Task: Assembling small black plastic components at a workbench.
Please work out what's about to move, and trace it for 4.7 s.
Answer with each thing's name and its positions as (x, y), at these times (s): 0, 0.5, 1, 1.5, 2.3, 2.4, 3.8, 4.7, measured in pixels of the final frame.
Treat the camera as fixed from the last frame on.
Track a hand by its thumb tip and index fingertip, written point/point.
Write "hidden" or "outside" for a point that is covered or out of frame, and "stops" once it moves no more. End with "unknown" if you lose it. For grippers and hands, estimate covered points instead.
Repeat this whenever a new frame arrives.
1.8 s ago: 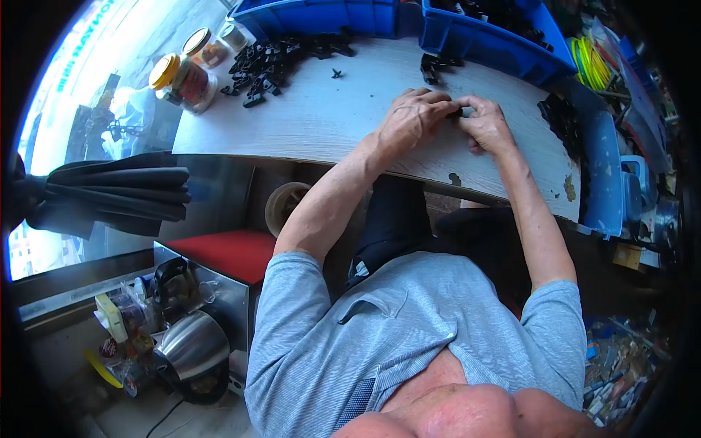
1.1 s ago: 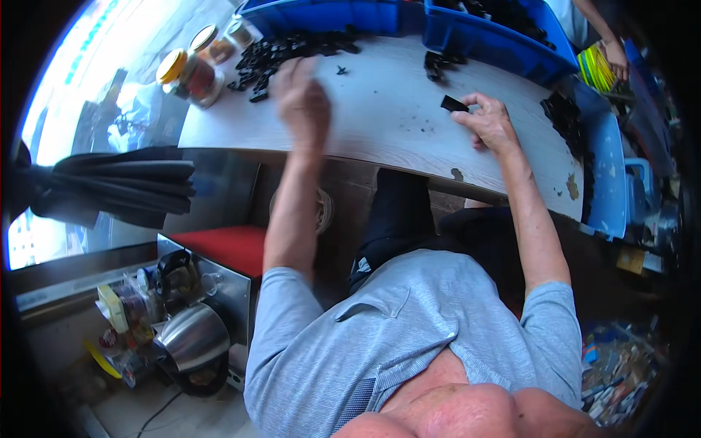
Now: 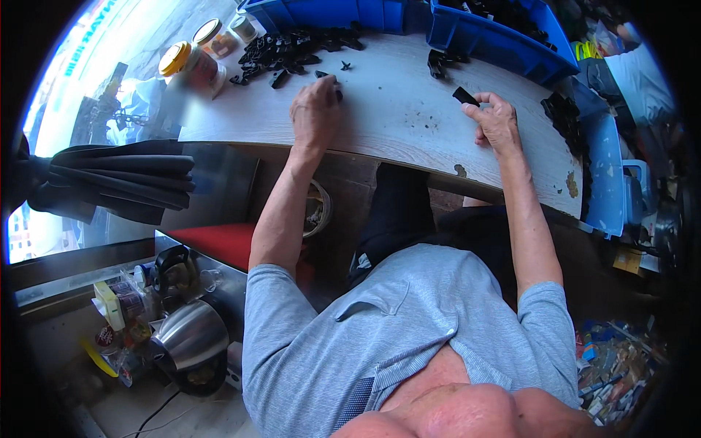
black plastic clip assembly: (464, 96) (470, 95) (535, 97) hidden hidden hidden hidden hidden
small black plastic insert: (338, 95) (354, 89) (402, 89) (413, 102) (431, 95) (432, 96) hidden hidden
small black plastic insert: (322, 74) (322, 74) (322, 74) (322, 74) (322, 74) (322, 74) hidden (356, 88)
black plastic clip housing: hidden hidden hidden hidden (440, 95) (442, 96) (501, 88) hidden
left hand: (332, 94)/(335, 82) (344, 103)/(350, 84) (404, 101)/(410, 90) (406, 106)/(405, 96) (414, 89)/(425, 77) (417, 91)/(430, 81) (353, 89)/(359, 71) (345, 102)/(352, 81)
right hand: (464, 105)/(472, 99) (469, 101)/(476, 98) (533, 96)/(537, 99) (460, 81)/(471, 84) (443, 102)/(445, 92) (443, 104)/(445, 94) (499, 93)/(504, 96) (449, 73)/(460, 61)

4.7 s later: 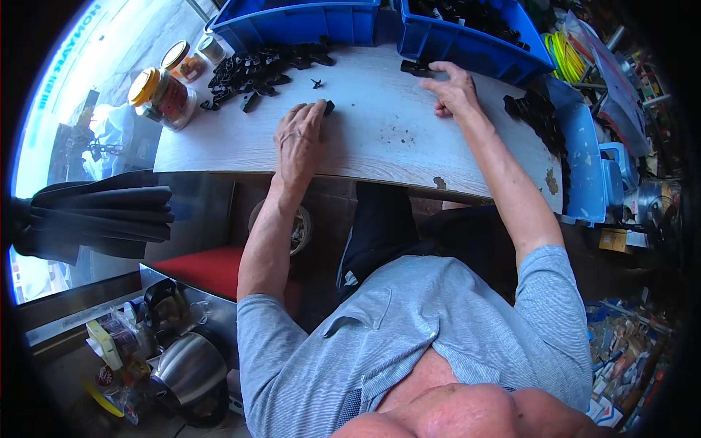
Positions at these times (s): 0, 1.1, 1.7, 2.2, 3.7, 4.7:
small black plastic insert: (328, 107) (410, 102) hidden hidden hidden hidden
left hand: (318, 121)/(323, 99) (399, 105)/(413, 91) (396, 114)/(415, 96) (398, 117)/(411, 96) (285, 99)/(272, 96) (297, 94)/(288, 88)
right hand: (421, 82)/(431, 68) (412, 109)/(410, 100) (415, 113)/(409, 103) (409, 111)/(410, 101) (547, 113)/(548, 119) (531, 97)/(542, 95)

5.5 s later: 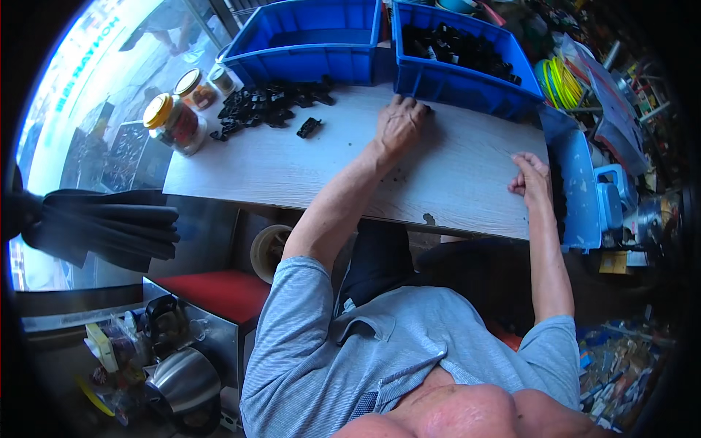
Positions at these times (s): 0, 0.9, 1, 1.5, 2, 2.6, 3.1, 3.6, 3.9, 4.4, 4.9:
black plastic clip housing: (427, 111) (448, 145) (452, 148) (446, 148) (431, 152) (433, 153) (436, 156) (428, 153) (430, 151) (433, 146) (441, 146)
small black plastic insert: (309, 128) (309, 128) (309, 128) (309, 128) (319, 124) (424, 154) hidden hidden hidden hidden hidden
left hand: (420, 115)/(421, 111) (443, 136)/(441, 142) (448, 135)/(445, 144) (437, 139)/(434, 148) (312, 137)/(312, 121) (413, 158)/(425, 146) (415, 167)/(432, 152) (342, 134)/(334, 120) (353, 192)/(340, 165) (264, 237)/(267, 220) (276, 226)/(264, 214)
right hand: (513, 155)/(514, 153) (450, 147)/(445, 142) (451, 147)/(446, 142) (442, 153)/(441, 146) (430, 160)/(436, 151) (433, 163)/(432, 150) (434, 165)/(432, 153) (429, 160)/(435, 149) (431, 160)/(437, 149) (436, 154)/(443, 146) (442, 151)/(448, 146)

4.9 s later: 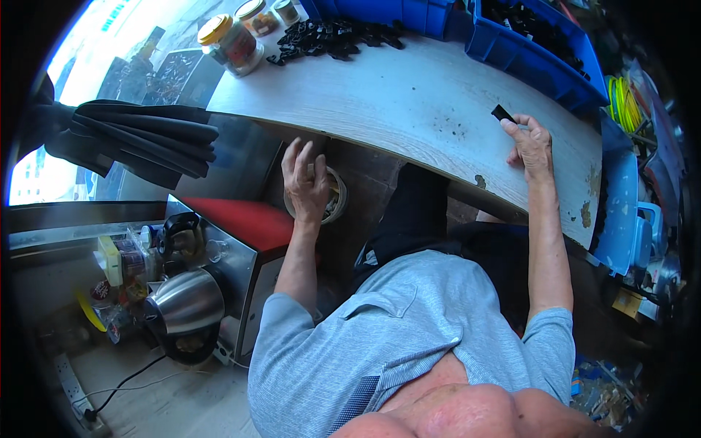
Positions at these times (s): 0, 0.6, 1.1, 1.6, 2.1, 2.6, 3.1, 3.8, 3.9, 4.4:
black plastic clip housing: (503, 115) (573, 138) hidden hidden hidden hidden hidden hidden hidden hidden
pile of black plastic inserts: (328, 38) (338, 37) (358, 41) (349, 56) (367, 53) (362, 22) stops
left hand: (319, 158)/(308, 142) (328, 43)/(301, 31) (349, 51)/(331, 34) (320, 31)/(306, 24) (344, 34)/(337, 25) (503, 22)/outside (529, 41)/(523, 10) (516, 44)/(519, 22) (515, 45)/(517, 22) (515, 44)/(522, 27)
right hand: (503, 119)/(510, 118) (575, 142)/(575, 146) (597, 149)/(595, 151) (574, 130)/(575, 133) (577, 129)/(577, 132) (601, 116)/(588, 121) (600, 118)/(583, 118) (596, 116)/(582, 118) stops

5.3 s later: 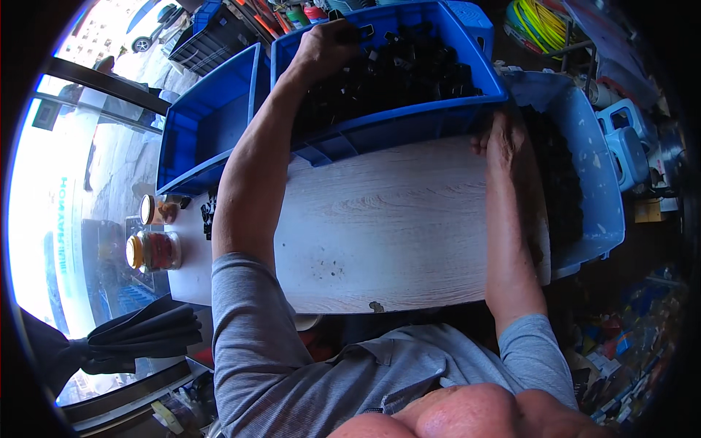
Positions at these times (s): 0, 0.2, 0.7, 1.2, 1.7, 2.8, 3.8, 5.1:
handful of black plastic housings: (352, 34) (355, 22) (435, 134) (430, 161) (408, 171) stops
handful of black plastic housings: hidden hidden hidden hidden hidden (377, 77) (343, 44) hidden
left hand: (364, 47)/(360, 28) (365, 37)/(362, 15) (421, 138)/(440, 112) (425, 178)/(439, 155) (341, 101)/(335, 68) (378, 101)/(382, 70) (369, 60)/(360, 26) (354, 105)/(346, 75)

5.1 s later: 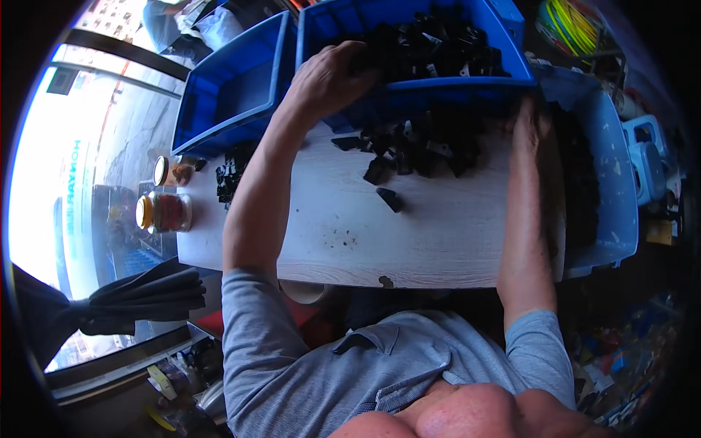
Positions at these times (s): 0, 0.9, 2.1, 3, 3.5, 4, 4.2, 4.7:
handful of black plastic housings: hidden (387, 60) (380, 18) (436, 146) (447, 166) (447, 166) (426, 153) (438, 152)
left hand: (376, 76)/(370, 47) (391, 83)/(397, 50) (378, 31)/(378, 7) (418, 147)/(433, 127) (422, 148)/(427, 130) (467, 246)/(488, 233) (451, 215)/(469, 195) (427, 176)/(419, 134)

